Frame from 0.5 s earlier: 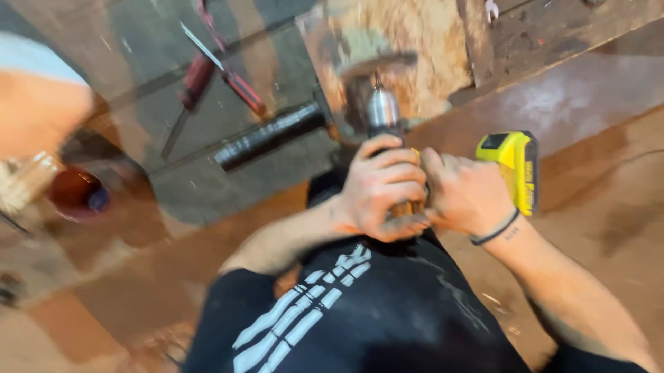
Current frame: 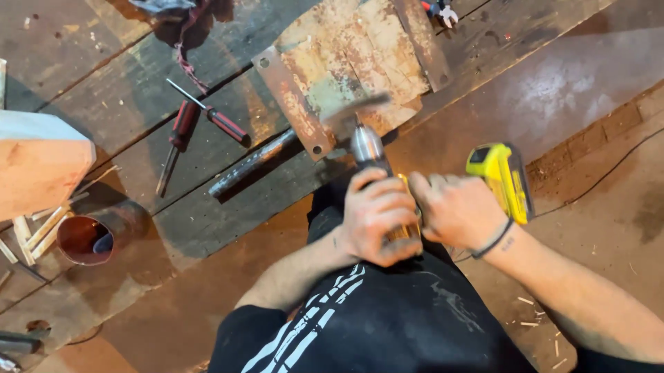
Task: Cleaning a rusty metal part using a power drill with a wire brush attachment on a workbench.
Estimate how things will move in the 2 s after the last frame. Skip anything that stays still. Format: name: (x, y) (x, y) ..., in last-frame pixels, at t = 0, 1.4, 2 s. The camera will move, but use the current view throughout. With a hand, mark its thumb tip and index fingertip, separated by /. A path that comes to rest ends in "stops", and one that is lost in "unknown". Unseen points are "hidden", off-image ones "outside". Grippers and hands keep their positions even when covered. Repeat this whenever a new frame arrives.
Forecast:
yellow cordless drill with wire brush: (407, 192) (391, 147) (456, 154)
left hand: (419, 234)/(409, 213) (406, 193)/(398, 182) (477, 192)/(456, 173)
right hand: (423, 213)/(419, 181) (401, 166)/(403, 144) (450, 182)/(465, 144)

